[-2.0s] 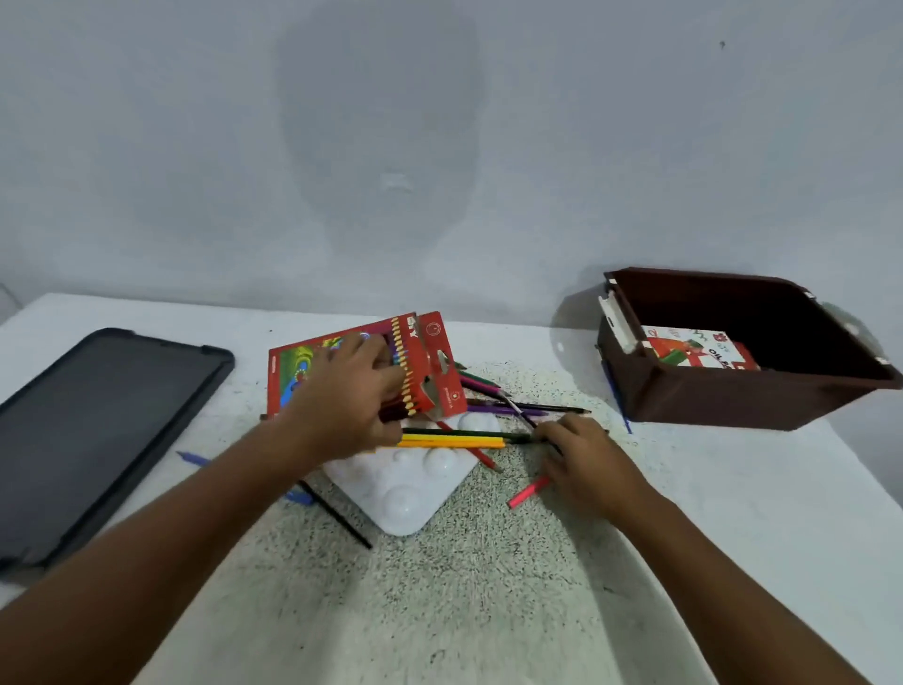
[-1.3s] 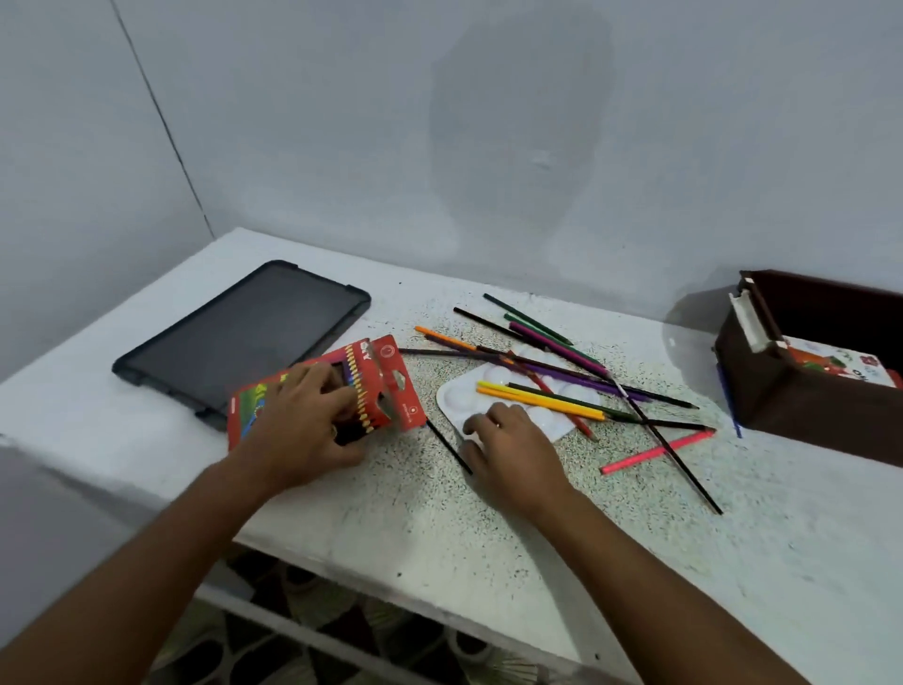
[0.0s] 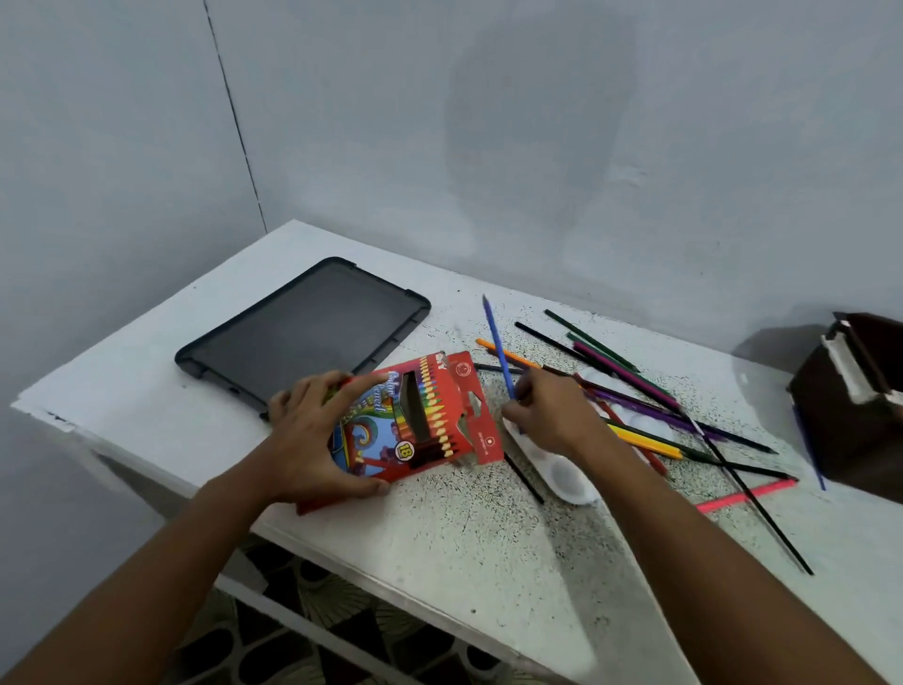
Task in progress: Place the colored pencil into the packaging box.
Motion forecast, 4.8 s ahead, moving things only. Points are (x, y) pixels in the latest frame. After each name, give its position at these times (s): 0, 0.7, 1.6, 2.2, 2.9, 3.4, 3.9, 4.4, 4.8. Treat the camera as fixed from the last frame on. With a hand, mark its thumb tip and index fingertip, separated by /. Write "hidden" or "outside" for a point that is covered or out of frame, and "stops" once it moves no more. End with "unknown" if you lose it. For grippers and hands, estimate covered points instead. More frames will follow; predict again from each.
red colored pencil box: (398, 427) (576, 494) (595, 529) (586, 530) (594, 529) stops
blue pencil: (499, 350) (813, 497) outside hidden hidden hidden hidden hidden hidden
golden yellow pencil: (642, 442) (642, 442) (642, 442) (642, 442) (626, 439) (727, 493) (681, 557) hidden hidden
left hand: (383, 479)/(376, 375) (556, 558)/(555, 449) (557, 607)/(551, 484) (551, 608)/(545, 482) (548, 604)/(551, 474) (546, 598)/(546, 471) (550, 603)/(548, 474) stops
right hand: (505, 404)/(518, 402) (719, 497)/(772, 456) (721, 538)/(749, 503) (675, 593)/(669, 576) (681, 456)/(679, 441) (780, 515)/(775, 504) (714, 573)/(710, 565) (675, 578)/(659, 568) (776, 522)/(755, 488)

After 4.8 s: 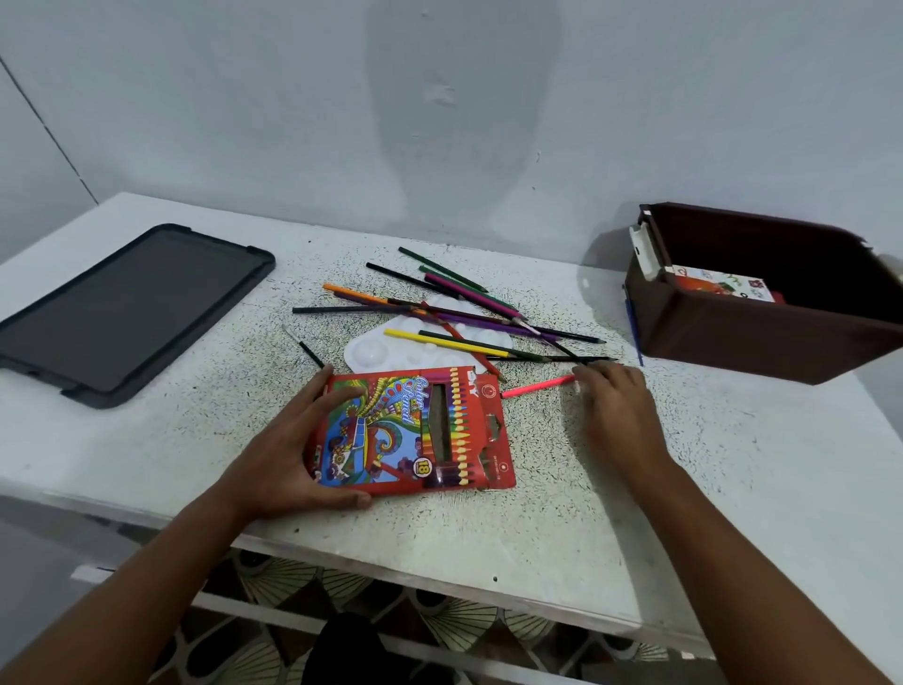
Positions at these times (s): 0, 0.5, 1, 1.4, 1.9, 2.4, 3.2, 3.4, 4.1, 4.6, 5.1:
bright pink pencil: (550, 383) (564, 386) (568, 386) (515, 444) (513, 449) hidden hidden hidden hidden hidden hidden
dark green pencil: (483, 345) (483, 345) (483, 345) (483, 345) (483, 345) (484, 345) (560, 426) (531, 434) hidden hidden hidden
lemon yellow pencil: (447, 343) (447, 343) (447, 343) (447, 343) (447, 343) (447, 343) (447, 343) (447, 343) (447, 343) (445, 341) (510, 365)
right hand: (595, 398)/(579, 373) (610, 386)/(604, 379) (637, 408)/(621, 399) (519, 442)/(497, 426) (499, 451)/(482, 435) (543, 364)/(541, 342) (621, 435)/(609, 428) (568, 437)/(560, 431) (493, 442)/(485, 439) (500, 353)/(499, 343) (573, 376)/(565, 371)

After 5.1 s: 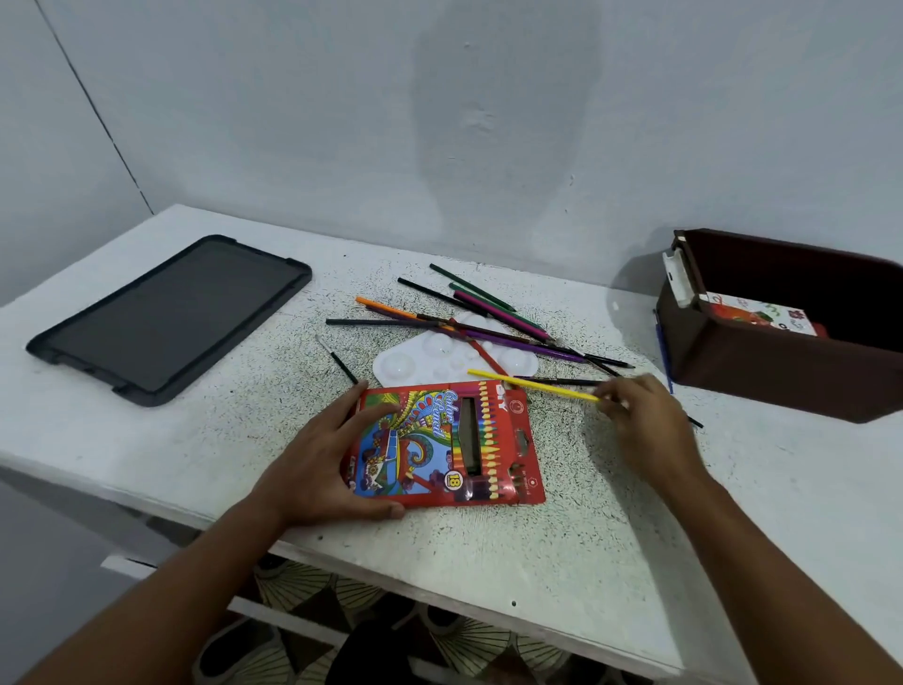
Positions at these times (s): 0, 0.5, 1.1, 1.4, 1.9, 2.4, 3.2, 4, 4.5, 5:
lemon yellow pencil: (536, 386) (538, 451) (471, 464) hidden hidden hidden hidden hidden hidden hidden
red pencil: (484, 354) (484, 354) (484, 354) (484, 354) (486, 356) (505, 369) (537, 459) hidden hidden hidden
dark navy pencil: (567, 381) (567, 381) (567, 381) (567, 381) (567, 381) (567, 381) (567, 381) (567, 381) (584, 382) (581, 412)
right hand: (601, 401)/(592, 395) (574, 451)/(562, 439) (517, 461)/(511, 456) (526, 443)/(517, 437) (510, 379)/(516, 372) (545, 399)/(539, 395) (570, 460)/(549, 446) (575, 415)/(563, 395) (640, 407)/(627, 379) (646, 432)/(629, 420)

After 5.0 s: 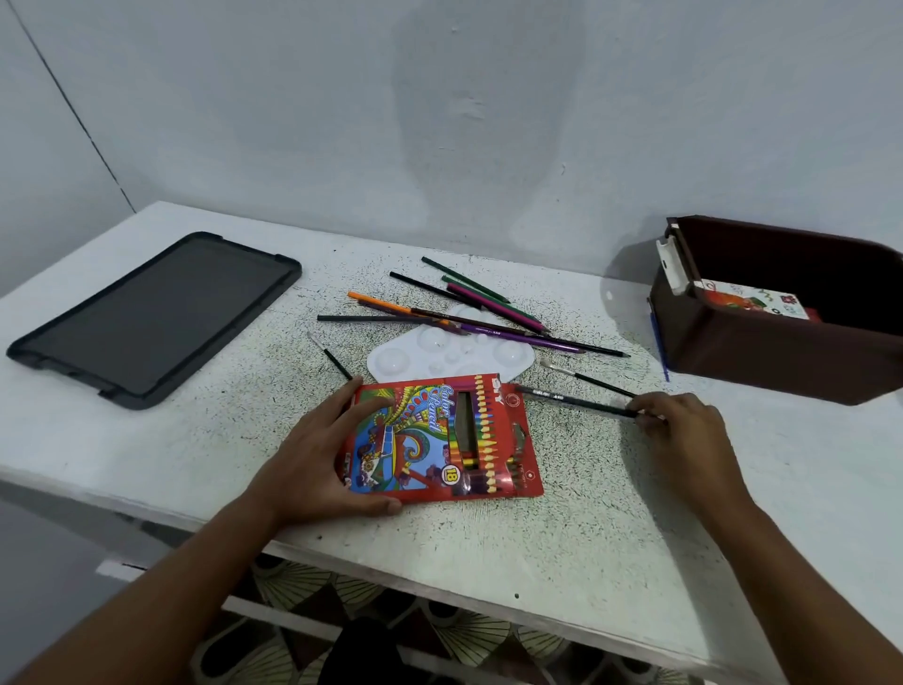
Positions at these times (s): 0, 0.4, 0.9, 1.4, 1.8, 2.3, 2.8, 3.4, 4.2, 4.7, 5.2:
dark navy pencil: (581, 404) (541, 440) hidden hidden hidden hidden hidden hidden hidden hidden hidden
violet pencil: (515, 338) (515, 338) (515, 338) (515, 338) (521, 337) (522, 340) (579, 426) hidden hidden hidden hidden
black pencil: (574, 346) (574, 346) (574, 346) (574, 346) (574, 346) (574, 346) (574, 346) (574, 346) (565, 343) (561, 346) (558, 424)
right hand: (643, 421)/(627, 410) (574, 447)/(547, 432) (535, 447)/(514, 437) (524, 453)/(505, 441) (590, 356)/(576, 341) (578, 357)/(568, 352) (653, 436)/(635, 422) (521, 437)/(503, 422) (626, 364)/(611, 340) (623, 361)/(613, 356) (606, 436)/(591, 421)

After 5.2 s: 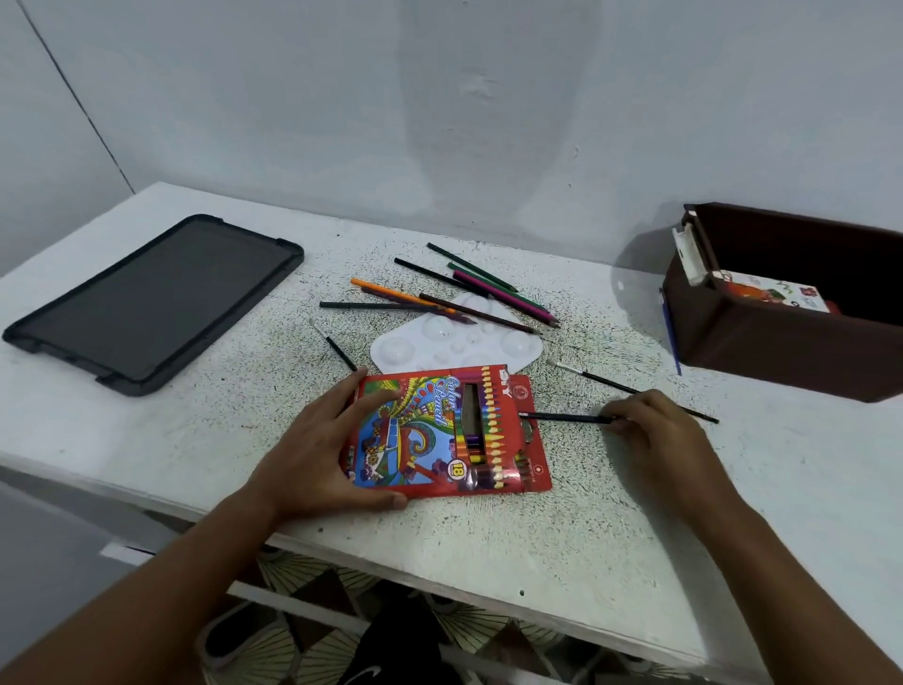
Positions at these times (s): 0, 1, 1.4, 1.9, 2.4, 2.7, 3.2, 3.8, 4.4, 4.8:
red colored pencil box: (447, 432) (435, 415) (422, 403) (407, 394) stops
dark brown pencil: (480, 315) (473, 314) (479, 313) (534, 368) (482, 362) hidden hidden hidden hidden hidden
dark gray pencil: (378, 306) (378, 306) (378, 306) (378, 306) (378, 306) (378, 306) (378, 306) (374, 317) (532, 348) (517, 372)
left hand: (402, 501)/(395, 389) (400, 483)/(381, 376) (394, 475)/(371, 365) (371, 455)/(358, 350) stops
right hand: (616, 431)/(601, 416) (533, 332)/(523, 309) (540, 326)/(528, 323) (603, 376)/(588, 376) (504, 372)/(488, 367) (489, 372)/(474, 368) (462, 301)/(452, 290) (434, 305)/(428, 305) (599, 363)/(589, 363) (555, 376)/(531, 365)

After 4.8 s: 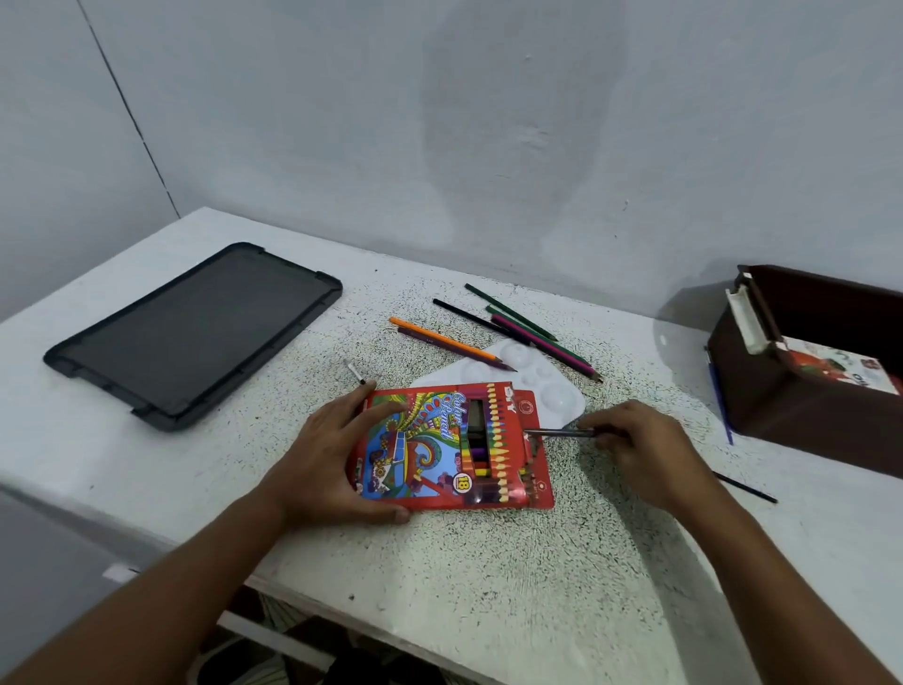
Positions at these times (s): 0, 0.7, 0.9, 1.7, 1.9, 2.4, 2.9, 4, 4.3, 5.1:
dark plum pencil: (456, 349) (456, 349) (451, 348) (583, 421) (585, 429) (524, 409) hidden hidden hidden hidden
orange pencil: (446, 340) (446, 340) (446, 340) (446, 340) (446, 340) (446, 340) (446, 340) (542, 388) (573, 401) (517, 402)
right hand: (601, 438)/(576, 424) (519, 361)/(512, 351) (511, 372)/(506, 363) (652, 444)/(642, 439) (638, 446)/(628, 438) (533, 410)/(520, 408) (526, 385)/(515, 387) (612, 409)/(600, 408) (644, 428)/(632, 426) (524, 398)/(510, 401)

